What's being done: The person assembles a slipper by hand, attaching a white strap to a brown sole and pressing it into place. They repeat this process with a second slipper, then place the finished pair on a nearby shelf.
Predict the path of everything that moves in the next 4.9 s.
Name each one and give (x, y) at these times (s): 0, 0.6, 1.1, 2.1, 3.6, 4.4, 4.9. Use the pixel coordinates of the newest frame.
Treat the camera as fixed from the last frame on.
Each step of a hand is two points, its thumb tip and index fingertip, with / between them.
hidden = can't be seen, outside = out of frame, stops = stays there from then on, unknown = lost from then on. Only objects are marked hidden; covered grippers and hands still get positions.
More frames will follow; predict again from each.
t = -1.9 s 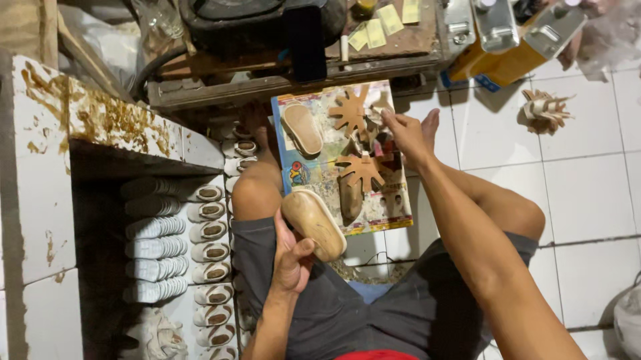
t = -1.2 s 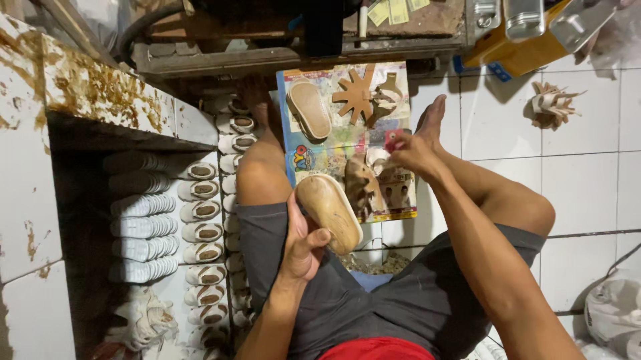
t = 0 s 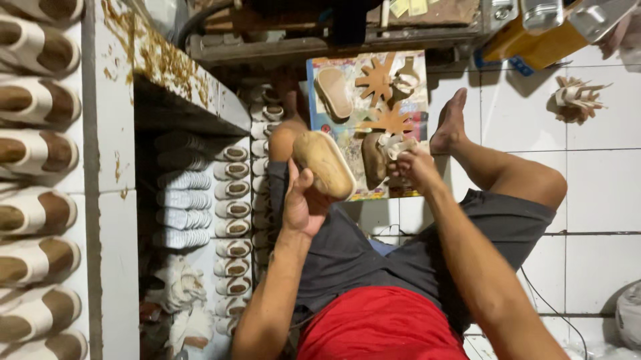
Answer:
wooden shoe last with brown sole: (324, 165) (334, 152) (364, 155) (450, 150) (451, 231) (365, 168) (367, 166)
white multi-strap sandal upper: (393, 130) (398, 132) (415, 162) hidden (453, 267) (369, 172) (374, 175)
left hand: (308, 173)/(303, 140) (326, 164)/(314, 125) (381, 204)/(339, 121) (466, 214)/(421, 106) (448, 290)/(437, 184) (372, 189)/(349, 149) (389, 195)/(374, 163)
right hand: (388, 145)/(386, 144) (390, 149)/(385, 162) (431, 157)/(437, 152) (434, 192)/(472, 170) (452, 232)/(431, 217) (394, 206)/(401, 193) (398, 206)/(407, 192)

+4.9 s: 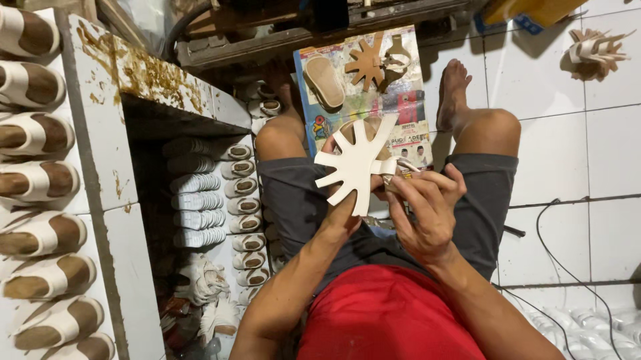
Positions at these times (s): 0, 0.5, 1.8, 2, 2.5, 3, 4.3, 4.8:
wooden shoe last with brown sole: (358, 155) (372, 150) (393, 211) (391, 226) (385, 272) (382, 281) (384, 296) (384, 297)
white multi-strap sandal upper: (361, 165) (359, 164) (393, 207) (391, 219) (385, 269) (380, 279) stops
left hand: (382, 182)/(365, 151) (382, 181)/(378, 162) (403, 253)/(399, 187) (400, 268)/(394, 203) (395, 322)/(385, 243) (391, 342)/(387, 263) (377, 290)/(370, 262) (376, 292)/(371, 266)
right hand: (388, 193)/(393, 179) (395, 198)/(405, 191) (404, 210)/(417, 201) (405, 225)/(410, 224) (400, 277)/(408, 272) (389, 291)/(390, 273) (391, 288)/(380, 265) (392, 291)/(379, 267)

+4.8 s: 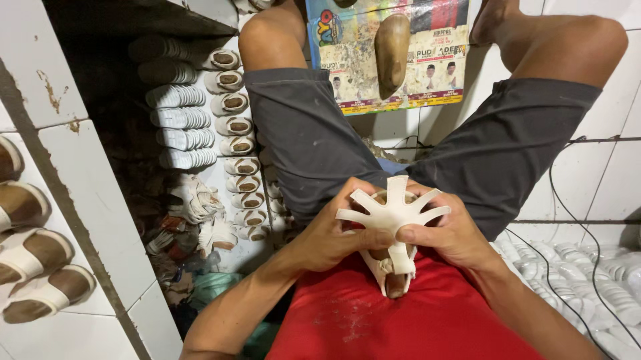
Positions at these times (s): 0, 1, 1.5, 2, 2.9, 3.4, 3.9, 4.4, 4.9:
wooden shoe last with brown sole: (393, 238) (368, 245) (363, 250) (395, 241) (395, 242) (390, 241) (378, 250) (360, 252) (358, 254)
white multi-strap sandal upper: (393, 222) (358, 234) (353, 237) (396, 224) (395, 222) (390, 221) (373, 234) (350, 239) (349, 241)
left hand: (386, 235)/(380, 204) (353, 249)/(340, 205) (342, 248)/(327, 206) (389, 242)/(385, 202) (391, 238)/(385, 201) (383, 238)/(378, 205) (365, 253)/(355, 214) (339, 253)/(323, 207) (333, 255)/(320, 212)
right hand: (402, 233)/(388, 204) (396, 233)/(386, 226) (398, 232)/(391, 235) (408, 240)/(415, 177) (400, 233)/(388, 202) (394, 235)/(384, 207) (397, 246)/(391, 195) (395, 233)/(388, 235) (387, 235)/(375, 236)

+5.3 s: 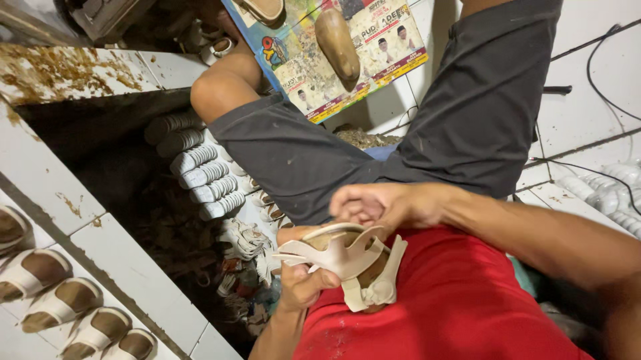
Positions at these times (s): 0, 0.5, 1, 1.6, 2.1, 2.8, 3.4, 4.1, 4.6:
wooden shoe last with brown sole: (356, 264) (382, 232) (420, 224) (403, 216) (424, 231) (454, 271) (383, 243) (384, 249) (378, 249)
white multi-strap sandal upper: (346, 260) (379, 214) (423, 209) (399, 200) (433, 212) (437, 302) (380, 225) (389, 235) (381, 238)
left hand: (334, 279)/(313, 232) (368, 237)/(360, 195) (396, 221)/(393, 205) (370, 201)/(382, 190) (387, 208)/(396, 209) (418, 266)/(446, 241) (379, 229)/(362, 198) (386, 241)/(360, 206) (383, 249)/(366, 214)
right hand: (371, 245)/(331, 217) (397, 228)/(373, 179) (447, 209)/(420, 182) (412, 200)/(397, 164) (455, 210)/(434, 180) (504, 289)/(461, 260) (395, 245)/(365, 167) (380, 189)/(391, 194) (391, 206)/(380, 186)

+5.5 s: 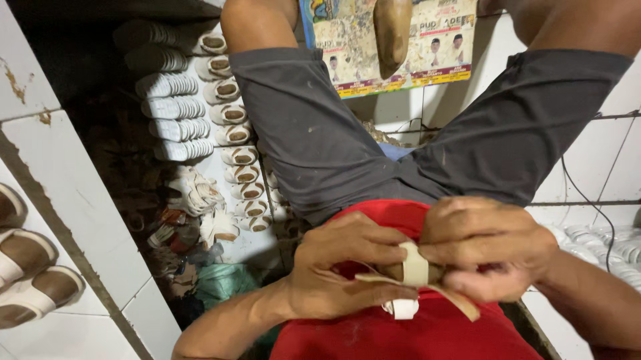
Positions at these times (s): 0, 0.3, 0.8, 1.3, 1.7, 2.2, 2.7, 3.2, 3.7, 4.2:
wooden shoe last with brown sole: (406, 270) (406, 270) (373, 241) (374, 247) (382, 266) (386, 243) (390, 263) (402, 248) (418, 253) (408, 248)
white multi-strap sandal upper: (411, 280) (410, 281) (371, 231) (372, 241) (381, 272) (387, 232) (394, 263) (411, 237) (423, 247) (412, 240)
left hand: (406, 296)/(400, 253) (402, 291)/(398, 244) (354, 229)/(349, 195) (357, 244)/(353, 205) (367, 270)/(370, 228) (377, 235)/(375, 196) (392, 279)/(394, 230) (411, 244)/(383, 173) (401, 215)/(412, 205) (390, 221)/(399, 210)
right hand: (447, 274)/(430, 251) (445, 270)/(422, 243) (400, 200)/(393, 197) (401, 211)/(395, 213) (403, 242)/(325, 185) (422, 197)/(416, 195) (413, 243)/(394, 221) (431, 248)/(436, 165) (457, 243)/(451, 148) (440, 243)/(441, 150)

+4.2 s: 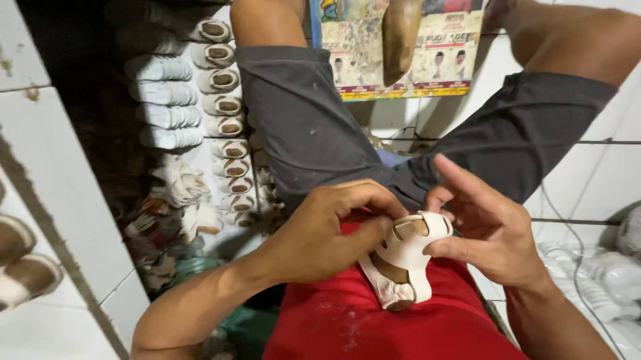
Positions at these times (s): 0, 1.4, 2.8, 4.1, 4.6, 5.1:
wooden shoe last with brown sole: (406, 258) (382, 154) (401, 84) (407, 58) (406, 40) outside
white multi-strap sandal upper: (411, 250) (379, 129) (380, 66) (387, 40) (391, 21) outside
left hand: (392, 230)/(401, 221) (377, 140)/(387, 115) (388, 80)/(387, 35) (419, 119)/(403, 53) (416, 105)/(390, 47) (417, 74)/(389, 61)
right hand: (436, 254)/(443, 164) (400, 164)/(439, 82) (426, 143)/(472, 84) (433, 105)/(474, 61) (444, 90)/(470, 53) (467, 66)/(457, 49)

